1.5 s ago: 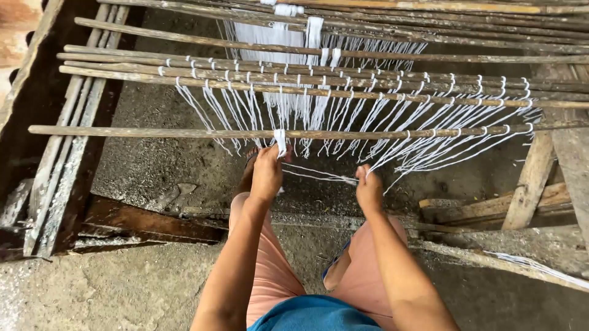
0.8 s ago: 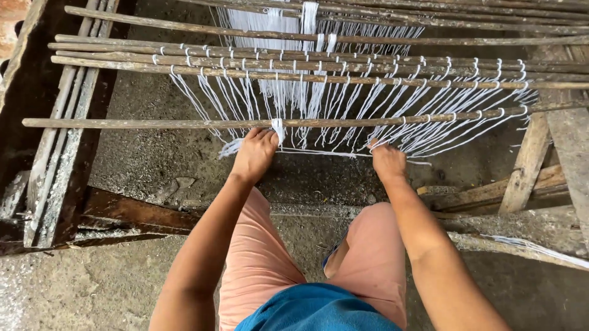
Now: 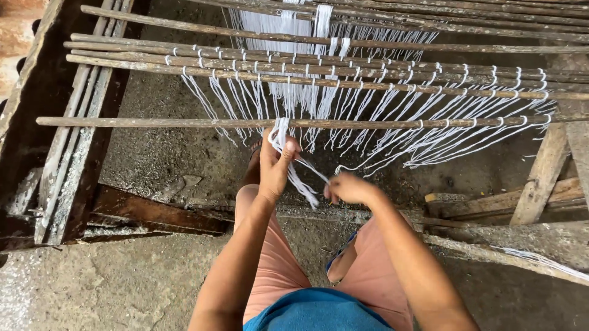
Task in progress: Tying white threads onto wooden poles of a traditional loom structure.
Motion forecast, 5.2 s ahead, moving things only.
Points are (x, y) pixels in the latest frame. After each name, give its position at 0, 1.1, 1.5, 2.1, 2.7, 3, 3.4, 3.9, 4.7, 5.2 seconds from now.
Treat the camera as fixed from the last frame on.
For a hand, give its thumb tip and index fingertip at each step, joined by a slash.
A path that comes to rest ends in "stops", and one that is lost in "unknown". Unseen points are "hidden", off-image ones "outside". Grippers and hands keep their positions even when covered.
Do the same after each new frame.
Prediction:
bundle of white threads: (279, 136) (279, 137) (279, 136) (278, 139) (278, 138) (280, 137) (267, 136) (268, 133) (271, 134) (265, 135)
left hand: (291, 143)/(290, 131) (272, 136)/(279, 140) (274, 141)/(281, 143) (278, 142)/(283, 144) (279, 142)/(283, 149) (279, 143)/(281, 149) (270, 138)/(271, 143) (267, 135)/(269, 139) (269, 139)/(270, 144) (259, 138)/(263, 142)
right hand: (330, 187)/(330, 200) (326, 130)/(324, 131) (289, 141)/(292, 137) (288, 157)/(282, 155) (288, 143)/(289, 138) (292, 139)/(294, 134) (343, 132)/(339, 133) (379, 124)/(361, 136) (349, 178)/(350, 183) (298, 180)/(298, 174)

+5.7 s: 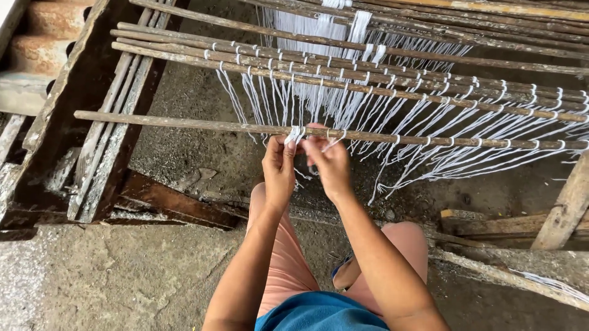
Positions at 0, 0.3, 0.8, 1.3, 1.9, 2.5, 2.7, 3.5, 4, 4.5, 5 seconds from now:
bundle of white threads: (294, 137) (270, 136) (263, 135) (265, 135) (266, 139) (266, 138) (264, 136) (244, 133) (246, 131) (245, 133) (245, 137)
left hand: (288, 143)/(293, 143) (263, 136)/(266, 136) (261, 136)/(266, 141) (263, 137)/(267, 142) (256, 144)/(261, 147) (259, 141)/(266, 142) (255, 138)/(264, 139) (246, 135)/(254, 137) (248, 132)/(255, 131) (248, 134)/(255, 133) (233, 143)/(248, 145)
right hand: (304, 145)/(308, 129) (319, 138)/(315, 135) (352, 140)/(338, 147) (336, 165)/(323, 175) (292, 182)/(290, 185) (288, 133)/(287, 132) (299, 133)/(300, 129) (298, 138)/(287, 140) (309, 132)/(290, 146) (287, 169)/(282, 181) (275, 198)/(279, 207)

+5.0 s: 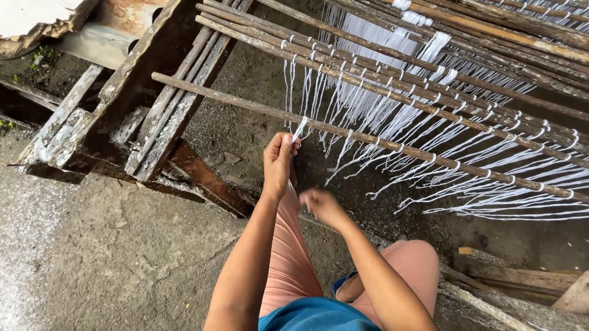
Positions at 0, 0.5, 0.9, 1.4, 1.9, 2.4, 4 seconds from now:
long wooden pole: (373, 140) (373, 140) (373, 140) (373, 140) (373, 140) (373, 140) (405, 123)
bundle of white threads: (299, 131) (294, 124) (288, 120) (285, 130) (284, 132) (273, 118) hidden
left hand: (287, 133)/(299, 138) (282, 126)/(287, 130) (281, 122)/(286, 126) (270, 139)/(277, 140) (273, 140)/(281, 141) (253, 116)/(260, 118) (229, 63)/(235, 57)
right hand: (305, 196)/(307, 206) (323, 137)/(315, 137) (316, 157)/(309, 156) (303, 226)/(310, 227) (286, 131)/(286, 130) (288, 138)/(281, 139) outside

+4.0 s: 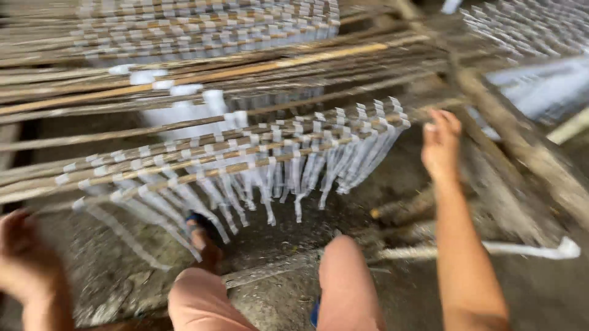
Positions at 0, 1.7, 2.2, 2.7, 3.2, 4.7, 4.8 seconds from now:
long wooden pole: (241, 114) (293, 128) (240, 182) (266, 172) (262, 179) stops
bundle of white threads: (237, 120) (286, 200) (233, 223) (224, 214) (229, 197) (216, 209) (207, 209)
left hand: (27, 223)/(31, 214) (239, 160)/(263, 173) (216, 196)/(224, 197) (213, 190)/(225, 200) (222, 209)/(224, 207) (234, 207)/(232, 209) (215, 205)/(218, 209)
right hand: (432, 125)/(431, 111) (388, 131)/(373, 115) (332, 169)/(327, 162) (333, 165)/(332, 158) (254, 202)/(247, 200) (237, 203)/(239, 200) (249, 199)/(251, 194)

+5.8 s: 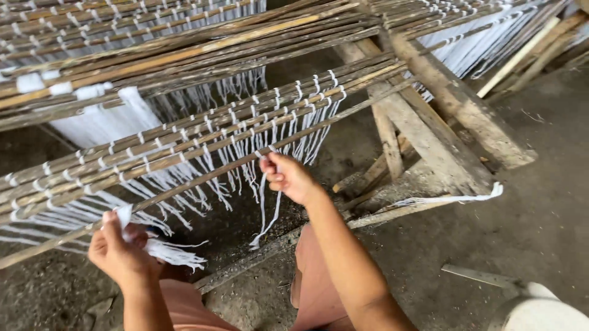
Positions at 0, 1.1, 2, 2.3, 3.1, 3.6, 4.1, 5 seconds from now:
bundle of white threads: (129, 228) (131, 232) (140, 222) (136, 222) (134, 229) (135, 226) (123, 236) (121, 243)
left hand: (111, 215)/(123, 233) (111, 217)/(124, 227) (140, 224)/(149, 224) (127, 226)/(139, 223) (152, 218)/(152, 224) (130, 230)/(137, 235) (110, 235)/(120, 241) (114, 232)/(122, 245)
right hand: (267, 155)/(261, 165) (344, 125)/(325, 138) (148, 219)/(147, 218) (171, 202)/(168, 198) (164, 215)/(159, 208) (165, 213)/(164, 207) (157, 221)/(151, 217) (311, 138)/(299, 151)

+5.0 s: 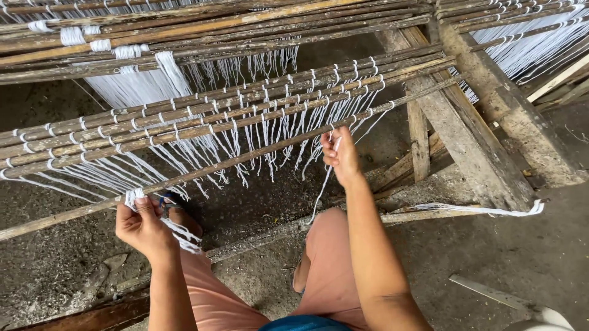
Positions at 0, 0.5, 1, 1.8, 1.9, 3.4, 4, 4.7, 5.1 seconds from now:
bundle of white threads: (143, 204) (148, 194) (151, 194) (149, 201) (149, 201) (153, 198) (140, 199) (134, 201) (133, 202)
left hand: (137, 193)/(144, 207) (147, 196)/(155, 197) (149, 199)/(155, 196) (163, 205)/(164, 208) (161, 204)/(162, 206) (172, 205)/(170, 208) (166, 206)/(162, 208) (135, 195)/(152, 198) (135, 196)/(149, 198)
right hand: (339, 126)/(325, 138) (251, 237)/(260, 241) (168, 183)/(168, 182) (160, 201)/(161, 195) (159, 202)/(161, 197) (187, 214)/(174, 194) (175, 193)/(174, 181) (255, 154)/(247, 154) (306, 132)/(287, 149)

